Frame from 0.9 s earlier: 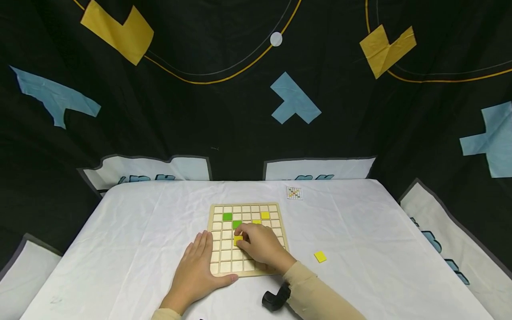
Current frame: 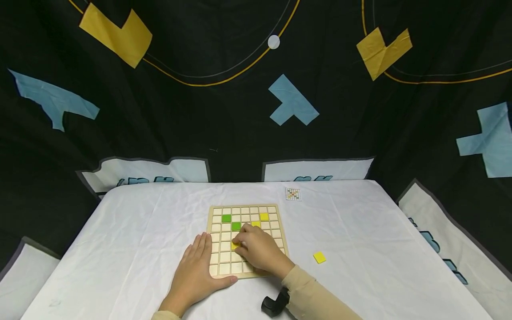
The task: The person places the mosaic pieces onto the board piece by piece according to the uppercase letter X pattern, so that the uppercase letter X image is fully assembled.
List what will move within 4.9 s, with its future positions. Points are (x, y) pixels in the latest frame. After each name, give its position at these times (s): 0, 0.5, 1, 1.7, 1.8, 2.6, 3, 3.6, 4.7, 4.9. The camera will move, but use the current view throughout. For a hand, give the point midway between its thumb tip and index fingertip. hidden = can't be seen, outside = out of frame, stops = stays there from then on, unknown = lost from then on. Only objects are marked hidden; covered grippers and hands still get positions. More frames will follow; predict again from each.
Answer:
yellow square mosaic tile: (319, 258) (319, 258) (318, 258) (316, 258) (312, 257) (271, 241) (239, 250) (225, 257) stops
right hand: (228, 245) (244, 244) (292, 249) (309, 257) (305, 257) (265, 238) (234, 248) (220, 255) stops

